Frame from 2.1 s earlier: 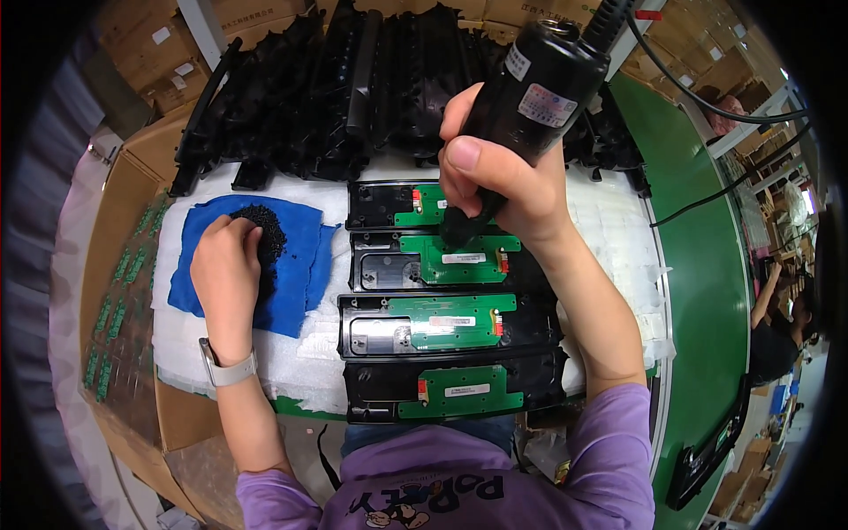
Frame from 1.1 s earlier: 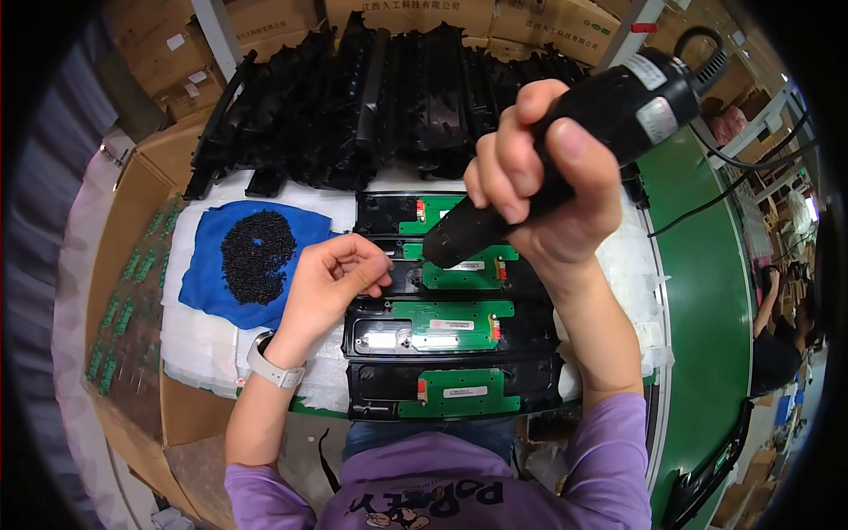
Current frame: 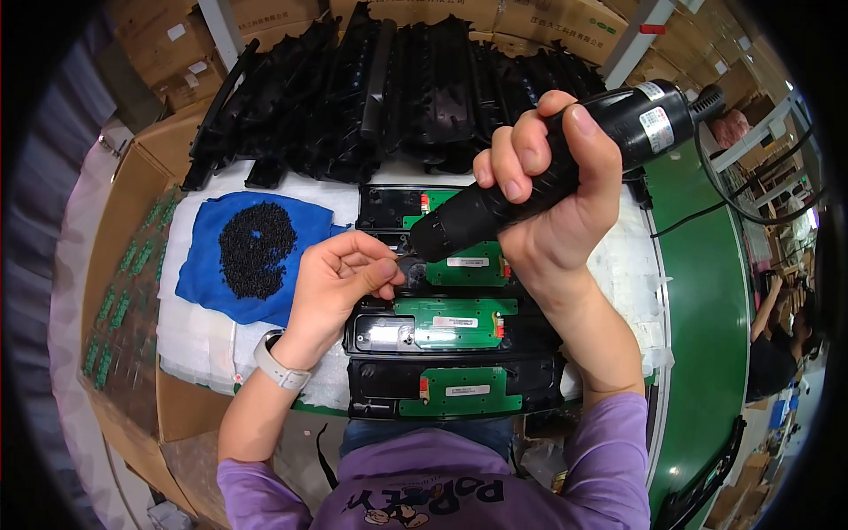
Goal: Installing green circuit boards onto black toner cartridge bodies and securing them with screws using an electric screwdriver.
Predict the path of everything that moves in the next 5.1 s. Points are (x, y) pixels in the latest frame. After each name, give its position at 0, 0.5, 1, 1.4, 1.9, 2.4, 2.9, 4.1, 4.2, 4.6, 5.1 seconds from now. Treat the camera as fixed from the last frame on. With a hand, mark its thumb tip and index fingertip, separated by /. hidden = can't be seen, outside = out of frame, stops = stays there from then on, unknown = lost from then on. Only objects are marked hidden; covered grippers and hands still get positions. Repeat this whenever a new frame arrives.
black electric screwdriver: (554, 166) (512, 132) (473, 135) (444, 132) (499, 136) (533, 157) (532, 164) (490, 187) (483, 192) (594, 195) (567, 192)
left hand: (393, 263)/(392, 257) (372, 239)/(370, 238) (381, 250)/(379, 245) (388, 257)/(388, 252) (385, 247)/(386, 253) (385, 260)/(380, 253) (396, 275)/(390, 256) (316, 223)/(314, 220) (335, 230)/(335, 226) (394, 275)/(400, 265) (403, 285)/(402, 273)
right hand: (590, 111)/(543, 97) (461, 115)/(448, 115) (398, 158)/(405, 136) (373, 162)/(393, 167) (439, 138)/(426, 128) (573, 94)/(534, 96) (568, 96)/(533, 102) (407, 252)/(427, 226) (408, 254)/(425, 220) (632, 191)/(582, 137) (582, 172)/(536, 138)

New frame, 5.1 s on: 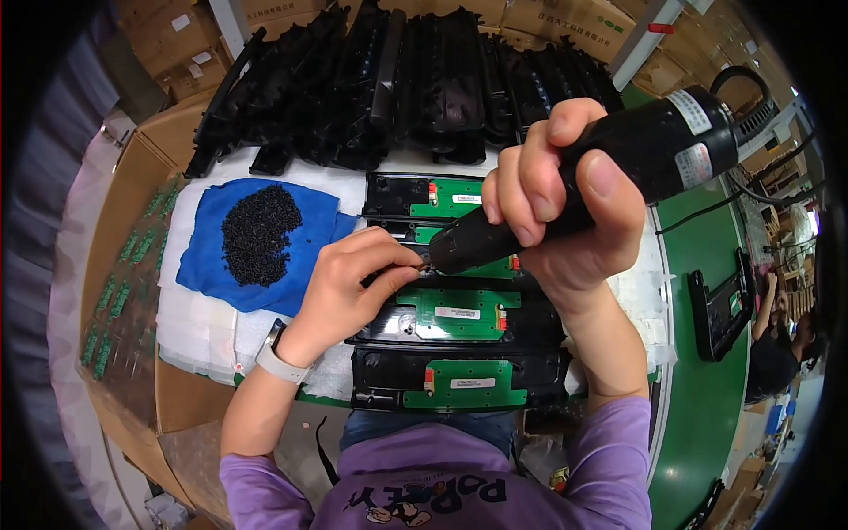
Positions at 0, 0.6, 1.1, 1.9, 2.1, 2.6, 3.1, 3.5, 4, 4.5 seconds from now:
right hand: (604, 157)/(558, 123) (622, 121)/(573, 101) (625, 123)/(577, 102) (653, 122)/(610, 106) (646, 122)/(602, 107) (633, 126)/(589, 105) (623, 122)/(577, 106) (624, 120)/(579, 110) (627, 119)/(581, 113) (645, 127)/(596, 111)

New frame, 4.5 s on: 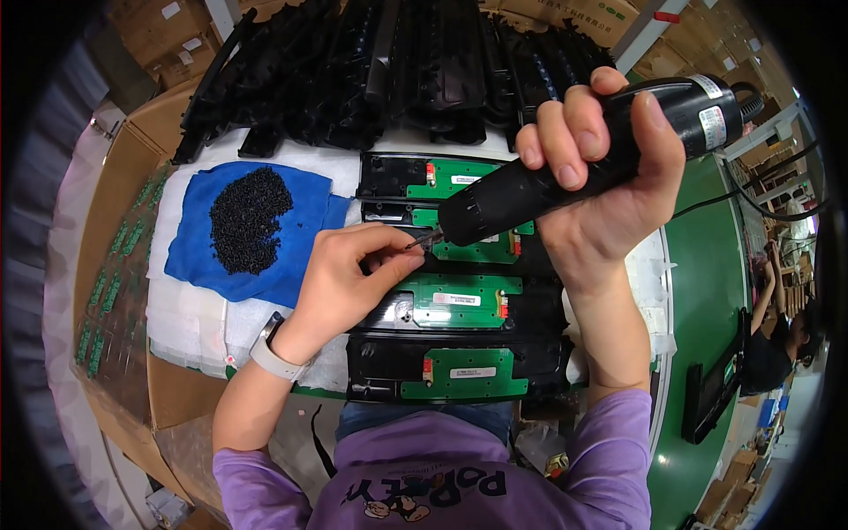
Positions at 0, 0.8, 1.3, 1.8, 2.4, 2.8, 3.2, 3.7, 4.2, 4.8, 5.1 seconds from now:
black electric screwdriver: (592, 156) (634, 106) (655, 122) (643, 125) (616, 122) (606, 125) (632, 135) (655, 178) (643, 174) (634, 173) (626, 148)
left hand: (413, 260)/(409, 249) (394, 235)/(396, 237) (389, 234)/(386, 233) (380, 230)/(377, 228) (381, 235)/(376, 232) (386, 231)/(382, 229) (385, 229)/(385, 224) (424, 242)/(426, 242) (434, 268)/(432, 259) (433, 272)/(431, 257) (427, 253)/(424, 249)
right hand: (656, 98)/(608, 79) (609, 71)/(582, 57) (625, 104)/(604, 84) (647, 121)/(622, 97) (625, 113)/(613, 101) (612, 114)/(606, 106) (581, 134)/(588, 121) (748, 173)/(694, 104) (722, 175)/(659, 104) (706, 159)/(644, 98) (650, 126)/(589, 94)

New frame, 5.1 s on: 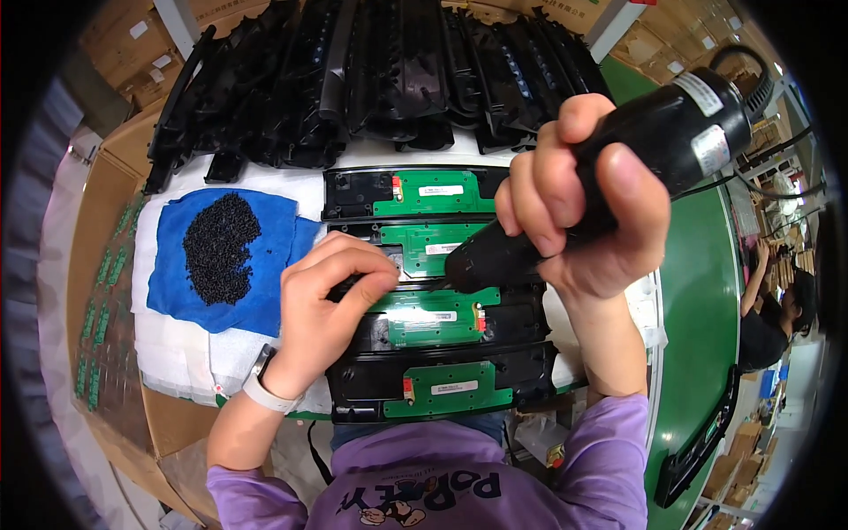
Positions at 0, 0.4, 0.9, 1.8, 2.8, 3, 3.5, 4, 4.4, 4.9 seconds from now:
black electric screwdriver: (603, 179) (578, 164) (568, 180) (600, 216) (581, 123) (560, 116) (538, 118) (539, 125) (686, 202) (628, 168)
left hand: (394, 281)/(390, 276) (390, 282)/(387, 270) (382, 271)/(380, 271) (396, 300)/(391, 286) (215, 231)/(212, 232) (226, 222)/(222, 224) (401, 203)/(403, 209) (413, 212)/(419, 220) (425, 249)/(425, 252) (430, 266)/(433, 270)
right hand: (635, 151)/(559, 111) (494, 193)/(499, 160) (473, 220)/(484, 182) (650, 179)/(603, 133) (524, 119)/(521, 113) (497, 116)/(507, 132) (483, 119)/(485, 127) (478, 146)/(493, 143) (711, 179)/(678, 124) (657, 103)/(622, 90)

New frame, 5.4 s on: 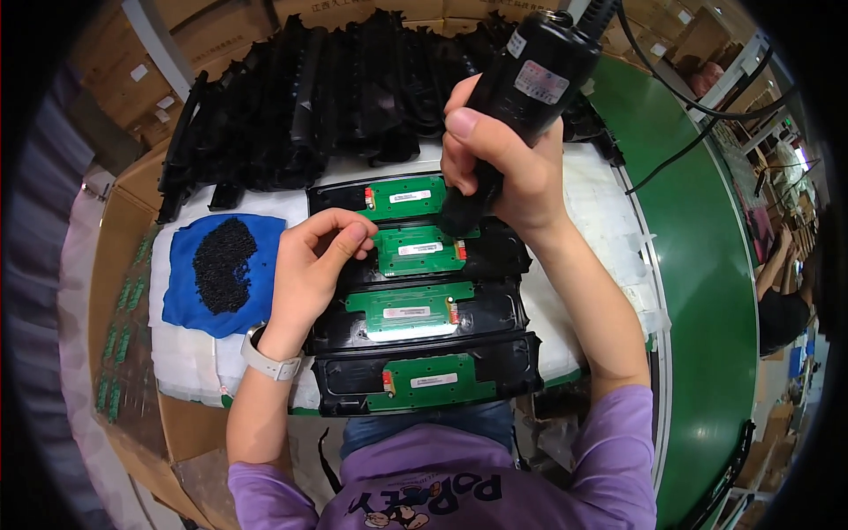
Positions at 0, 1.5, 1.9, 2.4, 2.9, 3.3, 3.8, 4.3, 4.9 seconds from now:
black electric screwdriver: (517, 113) (546, 135) (537, 144) (534, 146) (540, 158) (569, 155) (545, 154) (542, 156) (518, 157)
left hand: (364, 226)/(372, 233) (376, 239)/(389, 239) (382, 248)/(390, 240) (380, 247)/(391, 241) (393, 263)/(399, 247) (389, 267)/(396, 259) (384, 264)/(390, 253) unknown
right hand: (455, 119)/(454, 123) (586, 78)/(542, 71) (575, 82)/(518, 66) (574, 78)/(541, 87) (589, 86)/(554, 87) (586, 109)/(550, 100) (494, 161)/(481, 140) (483, 168)/(477, 147) (439, 185)/(457, 171)

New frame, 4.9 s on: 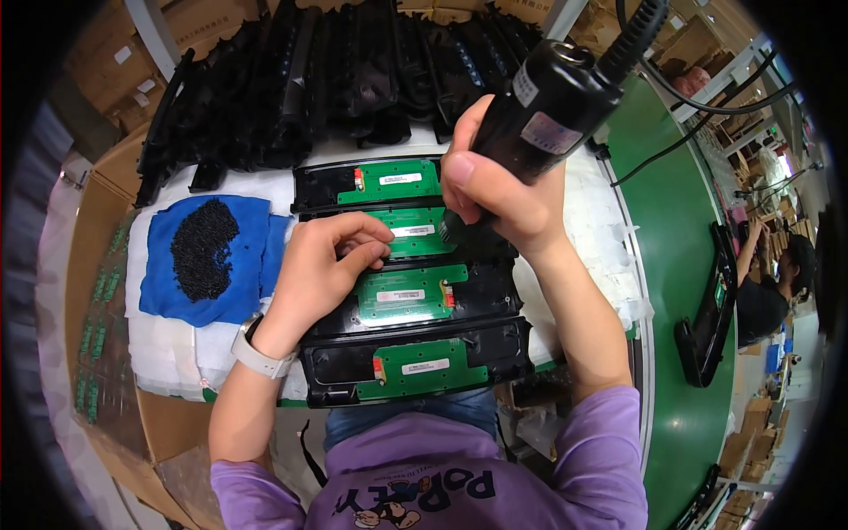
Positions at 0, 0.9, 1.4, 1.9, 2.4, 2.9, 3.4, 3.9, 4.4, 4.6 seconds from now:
black electric screwdriver: (526, 139) (554, 165) (547, 160) (568, 121) (549, 108) (545, 118) (573, 171) (555, 173) (531, 157) (526, 162)
left hand: (380, 247)/(386, 238) (403, 268)/(405, 255) (403, 270)/(409, 260) (360, 217)/(368, 222) (367, 226)/(372, 224) (366, 224)/(372, 222) (398, 260)/(403, 248) (405, 271)/(403, 256) (398, 280)/(397, 253) (396, 282)/(394, 260)
right hand: (448, 162)/(463, 151) (598, 114)/(562, 103) (586, 94)/(560, 99) (528, 107)/(520, 98) (500, 99)/(507, 114) (494, 117)/(496, 121) (633, 121)/(594, 100) (615, 117)/(572, 103) (466, 174)/(455, 151) (456, 183)/(451, 157)

